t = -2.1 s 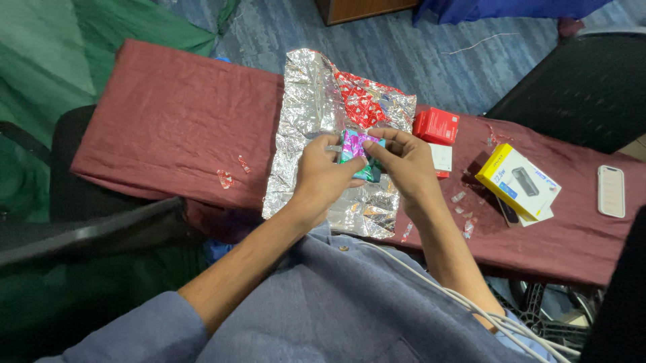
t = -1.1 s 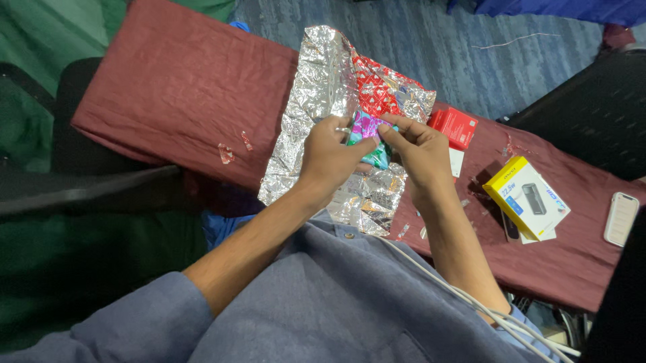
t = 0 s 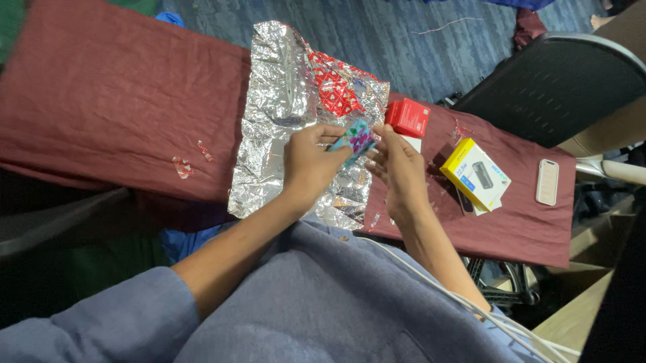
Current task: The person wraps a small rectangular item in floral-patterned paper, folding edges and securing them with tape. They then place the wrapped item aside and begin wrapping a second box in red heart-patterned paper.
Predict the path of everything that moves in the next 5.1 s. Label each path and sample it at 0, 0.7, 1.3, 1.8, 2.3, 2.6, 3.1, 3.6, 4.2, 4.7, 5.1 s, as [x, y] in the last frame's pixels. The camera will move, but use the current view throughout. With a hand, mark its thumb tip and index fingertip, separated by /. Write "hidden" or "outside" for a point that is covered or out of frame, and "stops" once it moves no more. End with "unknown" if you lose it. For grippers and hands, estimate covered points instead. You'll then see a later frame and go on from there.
small gift wrapped in blue floral paper: [355, 141] [339, 139] [249, 111] [161, 102] [156, 104] [150, 109] [162, 94] stops
left hand: [349, 149]/[344, 134] [323, 137]/[322, 136] [253, 123]/[252, 128] [174, 111]/[180, 116] [160, 117]/[175, 120] [155, 122]/[168, 126] [267, 142]/[259, 141] [335, 151]/[328, 153] [338, 172]/[336, 173] [320, 186]/[319, 188] [329, 186]/[330, 188]
right hand: [387, 129]/[372, 130] [357, 146]/[359, 123] [316, 136]/[314, 128] [220, 149]/[219, 144] [162, 153]/[154, 144] [158, 161]/[147, 150] [174, 162]/[169, 180] [319, 137]/[314, 134] [440, 161]/[439, 161] [423, 151]/[440, 147] [449, 157]/[450, 165]

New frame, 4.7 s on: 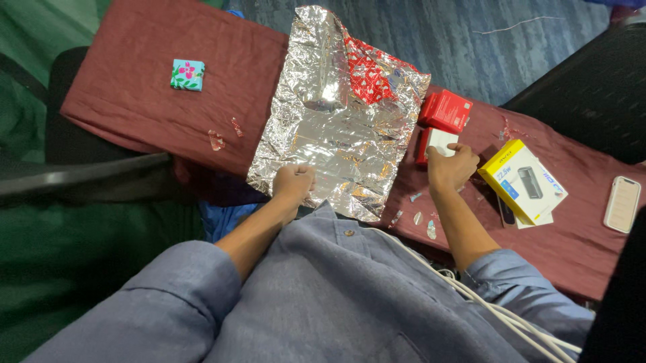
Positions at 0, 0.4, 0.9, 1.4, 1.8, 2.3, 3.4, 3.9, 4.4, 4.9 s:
yellow and white power bank box: [524, 182] [524, 182] [521, 181] [500, 123] [394, 97] [324, 117] [334, 160] [334, 160] [330, 157] [330, 155]
left hand: [313, 172]/[314, 174] [322, 173]/[325, 176] [333, 176]/[332, 181] [330, 164]/[330, 168] [285, 119]/[289, 120] [306, 129]/[308, 127] [310, 183]/[315, 183] [309, 179]/[316, 182] [305, 171]/[309, 176] [307, 187]/[313, 130]
right hand: [432, 151]/[452, 148] [465, 162]/[466, 171] [500, 165]/[480, 169] [458, 152]/[457, 150] [409, 138]/[406, 129] [360, 132]/[358, 126] [359, 163]/[355, 158] [350, 185]/[361, 174] [353, 185]/[354, 182] [354, 180]/[357, 176]

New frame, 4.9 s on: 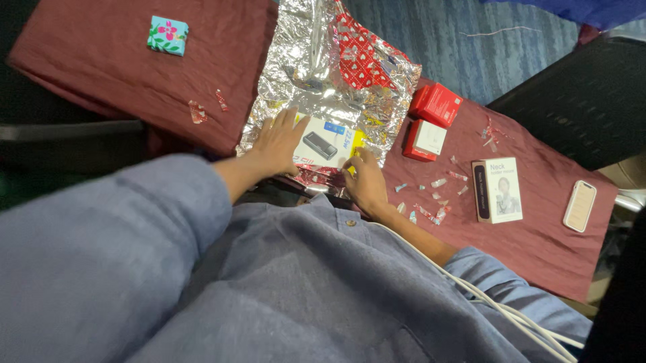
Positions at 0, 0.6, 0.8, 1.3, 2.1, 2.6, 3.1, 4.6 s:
yellow and white power bank box: [320, 143] [317, 142] [316, 140] [318, 145] [316, 145] [312, 141] [334, 84] [350, 73]
red heart-patterned wrapping paper with silver back: [330, 98] [330, 98] [329, 98] [329, 101] [327, 101] [317, 102] [318, 102] [389, 72]
left hand: [295, 173]/[306, 115] [285, 162]/[300, 123] [291, 148]/[298, 126] [304, 152]/[304, 124] [297, 164]/[304, 127] [296, 157]/[302, 129] [334, 116]/[326, 106] [375, 36]/[369, 38]
right hand: [344, 171]/[347, 167] [346, 166]/[348, 166] [344, 162]/[347, 161] [342, 164]/[346, 164] [344, 161]/[347, 160] [349, 149]/[354, 144] [377, 108]/[378, 113] [400, 100]/[399, 64]

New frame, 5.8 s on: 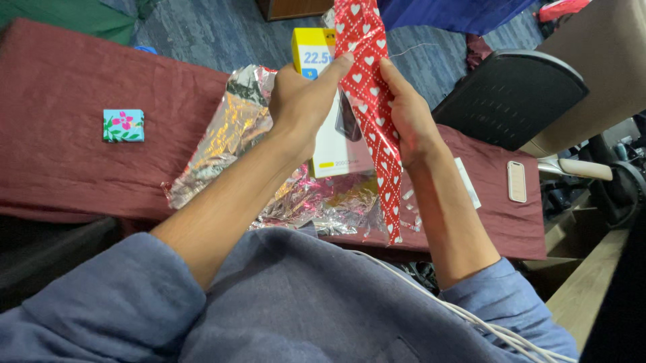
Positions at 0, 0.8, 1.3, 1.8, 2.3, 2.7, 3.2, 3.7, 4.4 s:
yellow and white power bank box: [334, 103] [347, 83] [374, 64] [383, 69] [383, 70] [385, 68] [394, 52] [403, 40] [378, 74]
red heart-patterned wrapping paper with silver back: [358, 106] [378, 94] [401, 85] [412, 89] [408, 101] [408, 103] [409, 107] [407, 106] [401, 110]
left hand: [349, 58]/[344, 65] [360, 30]/[351, 54] [406, 40]/[350, 8] [431, 62]/[363, 4] [417, 85]/[362, 3] [400, 88]/[369, 5] [417, 57]/[373, 5] [404, 39]/[383, 24] [367, 60]/[364, 53]
right hand: [386, 63]/[359, 70] [378, 60]/[373, 36] [406, 39]/[402, 17] [428, 44]/[412, 31] [429, 43]/[416, 31] [427, 48]/[414, 41] [441, 35]/[442, 19] [443, 37]/[441, 26] [419, 57]/[419, 43]

